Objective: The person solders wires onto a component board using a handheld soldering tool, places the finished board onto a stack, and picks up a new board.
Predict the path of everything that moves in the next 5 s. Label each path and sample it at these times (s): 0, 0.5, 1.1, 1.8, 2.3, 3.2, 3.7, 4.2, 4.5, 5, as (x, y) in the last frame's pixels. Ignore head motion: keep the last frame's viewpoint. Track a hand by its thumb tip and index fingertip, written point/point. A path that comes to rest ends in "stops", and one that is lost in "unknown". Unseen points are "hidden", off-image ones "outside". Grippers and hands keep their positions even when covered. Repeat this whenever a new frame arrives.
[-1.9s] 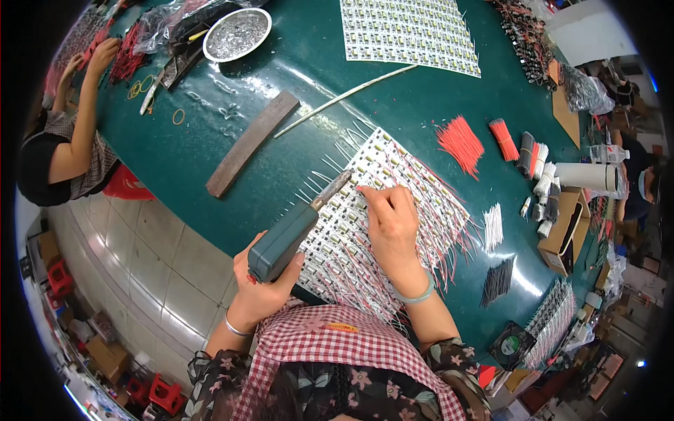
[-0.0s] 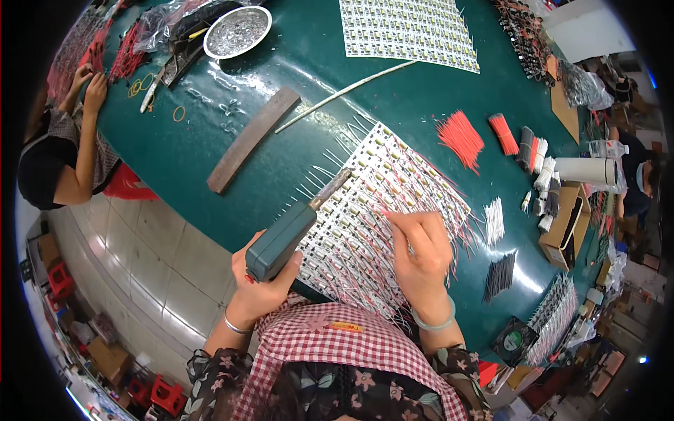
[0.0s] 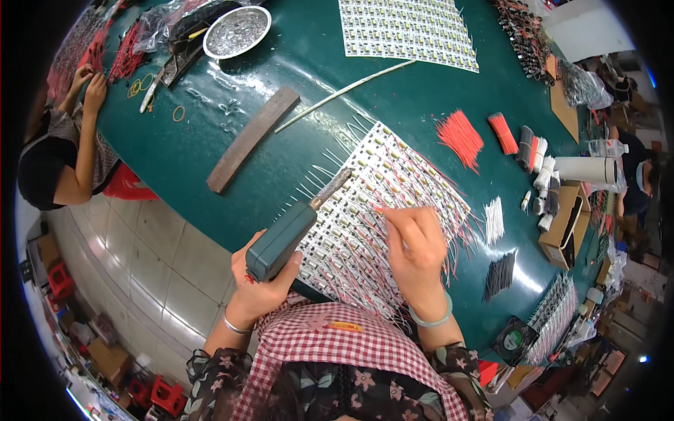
dark green soldering gun: (285, 237) (281, 246) (290, 247) (278, 251) (274, 253) (276, 258) (284, 258) (285, 258) (274, 263) (271, 265)
small bunch of red wires: (377, 208) (356, 197) (355, 195) (358, 196) (353, 213) (347, 204) (346, 203) (344, 202) (345, 203) (351, 213)
left hand: (297, 256)/(288, 239) (292, 264)/(284, 249) (297, 262)/(289, 255) (291, 269)/(285, 254) (287, 269)/(280, 254) (287, 273)/(280, 261) (291, 273)/(285, 263) (292, 273)/(284, 267) (285, 278)/(279, 267) (283, 280)/(277, 267)
right hand: (390, 221)/(389, 211) (368, 208)/(364, 199) (367, 209)/(363, 196) (369, 208)/(364, 199) (366, 227)/(360, 212) (359, 215)/(354, 208) (358, 217)/(353, 207) (359, 218)/(352, 205) (359, 219)/(351, 205) (363, 226)/(358, 214)

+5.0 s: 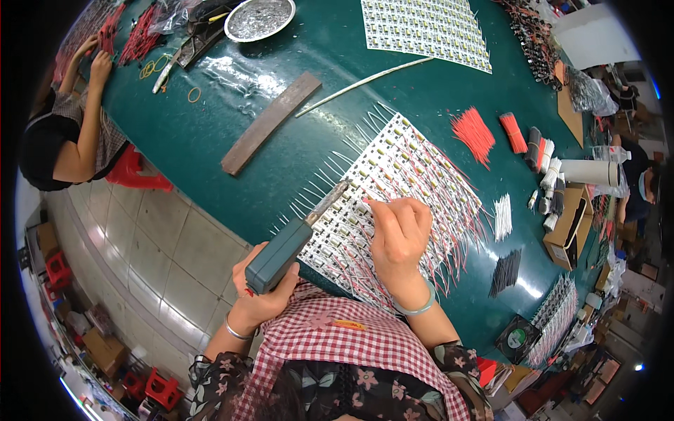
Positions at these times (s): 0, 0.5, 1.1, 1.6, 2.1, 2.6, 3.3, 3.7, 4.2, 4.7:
dark green soldering gun: (282, 252) (278, 255) (282, 255) (290, 254) (289, 255) (289, 256) (280, 260) (271, 269) (282, 269) (273, 274)
small bunch of red wires: (366, 200) (364, 213) (354, 205) (354, 200) (353, 201) (354, 202) (357, 202) (348, 213) stops
left hand: (294, 268)/(288, 254) (291, 271)/(284, 254) (292, 271)/(283, 254) (298, 270)/(290, 261) (298, 270)/(288, 263) (297, 270)/(289, 263) (292, 274)/(285, 261) (284, 285)/(277, 270) (292, 283)/(285, 271) (286, 287)/(280, 277)
right hand: (378, 214)/(374, 201) (373, 230)/(371, 220) (362, 215)/(362, 210) (360, 210)/(361, 206) (362, 212)/(360, 204) (363, 213)/(359, 205) (366, 213)/(365, 206) (356, 222)/(355, 216) stops

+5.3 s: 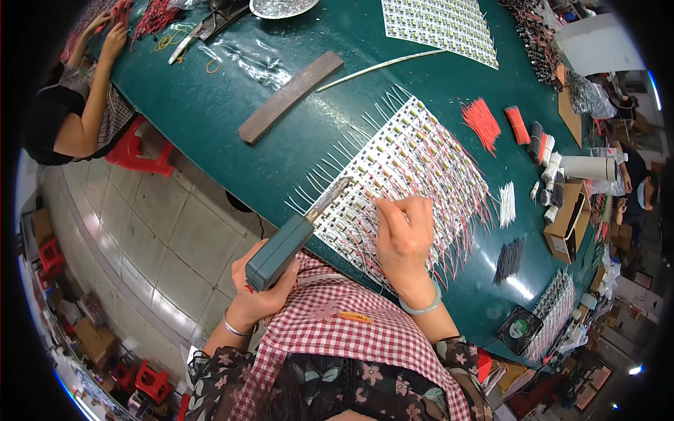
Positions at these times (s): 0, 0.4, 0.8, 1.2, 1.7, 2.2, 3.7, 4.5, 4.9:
dark green soldering gun: (283, 248) (278, 251) (284, 253) (287, 251) (276, 252) (287, 250) (256, 254) (245, 250) (251, 251)
small bunch of red wires: (372, 198) (364, 197) (356, 197) (354, 196) (353, 198) (352, 197) hidden hidden hidden
left hand: (295, 265)/(288, 248) (292, 268)/(284, 249) (294, 268)/(286, 259) (294, 267)/(288, 257) (292, 270)/(285, 255) (295, 268)/(290, 255) (276, 272)/(270, 259) (264, 264)/(259, 245) (266, 266)/(263, 248)
right hand: (384, 209)/(382, 200) (371, 208)/(368, 199) (360, 207)/(360, 200) (359, 206)/(359, 200) (359, 204)/(358, 200) (360, 206)/(357, 199) (383, 216)/(389, 211) (378, 228)/(386, 225) (397, 242)/(402, 240)

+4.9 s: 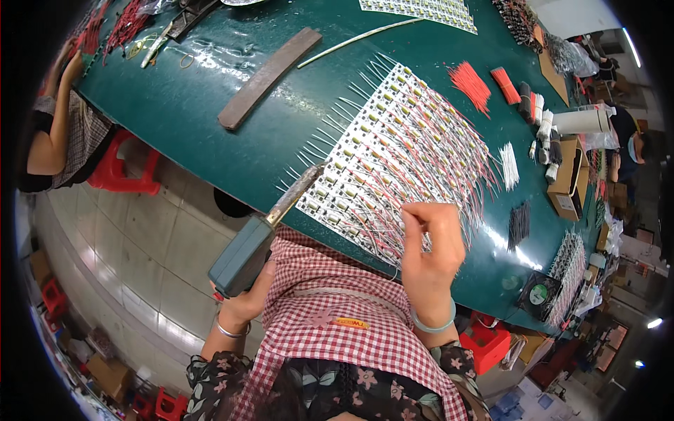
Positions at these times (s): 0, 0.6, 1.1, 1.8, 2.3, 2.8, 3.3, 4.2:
dark green soldering gun: (246, 250) (268, 258) (271, 258) (264, 260) (260, 260) (193, 160) (166, 48) (208, 219)
left hand: (265, 265)/(260, 244) (281, 273)/(273, 258) (283, 271)/(276, 258) (280, 275)/(274, 262) (278, 275)/(271, 260) (221, 179)/(198, 143) (194, 64)/(197, 54) (239, 235)/(221, 204)
right hand: (407, 214)/(412, 210) (352, 195)/(354, 193) (352, 195)/(353, 192) (351, 195)/(353, 194) (351, 195)/(353, 194) (355, 197)/(356, 195) (468, 145)/(470, 144) (476, 81)/(475, 80)

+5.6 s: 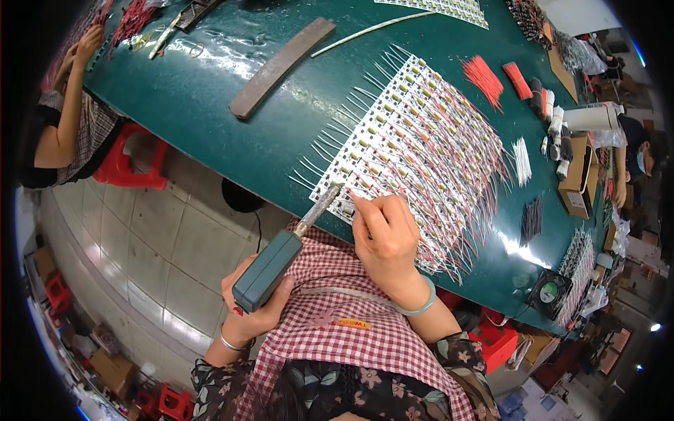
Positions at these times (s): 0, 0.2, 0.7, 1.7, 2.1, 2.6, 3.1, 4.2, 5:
dark green soldering gun: (271, 267) (274, 265) (266, 270) (259, 279) (268, 279) (255, 287) (242, 260) (259, 275) (245, 275)
few short red wires: (353, 196) (352, 195) (351, 196) (346, 207) (344, 207) (342, 207) (358, 217) (341, 205) (341, 204)
left hand: (289, 283)/(280, 265) (290, 282)/(280, 265) (286, 284)/(277, 269) (278, 291)/(268, 274) (281, 288)/(273, 274) (275, 298)/(268, 284) (272, 278)/(261, 252) (274, 290)/(267, 276) (267, 288)/(256, 272)
right hand: (364, 211)/(358, 199) (358, 212)/(359, 200) (362, 212)/(357, 199) (355, 219)/(352, 210) (352, 217)/(351, 209) (350, 217)/(350, 209) (374, 225)/(371, 216) (349, 214)/(348, 209) (349, 215)/(351, 208)

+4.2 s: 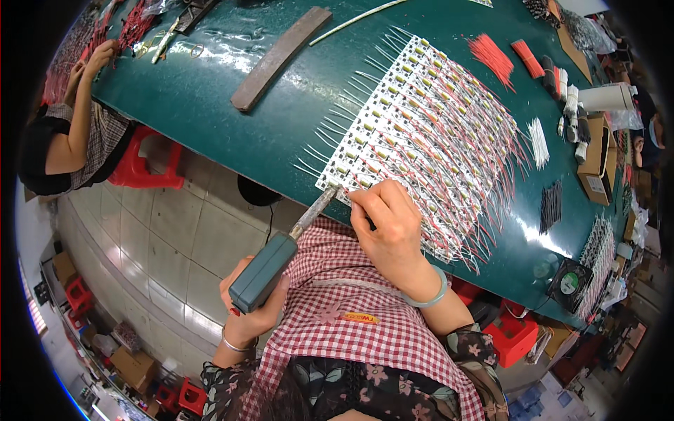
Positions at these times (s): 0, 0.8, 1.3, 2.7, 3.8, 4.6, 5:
dark green soldering gun: (268, 268) (255, 269) (255, 263) (255, 191) (267, 187) (276, 185) (255, 179)
bunch of white wires: (538, 142) (538, 142) (538, 142) (521, 138) (522, 136) (514, 102) (515, 113)
left hand: (283, 283)/(276, 269) (277, 281)/(266, 265) (280, 277)/(267, 254) (281, 205)/(273, 203) (293, 203)/(283, 201) (302, 204)/(290, 181) (291, 194)/(280, 160)
right hand: (357, 203)/(356, 197) (358, 203)/(358, 196) (365, 207)/(366, 199) (527, 144)/(530, 139) (535, 146)/(534, 145) (523, 113)/(522, 108) (527, 122)/(523, 121)

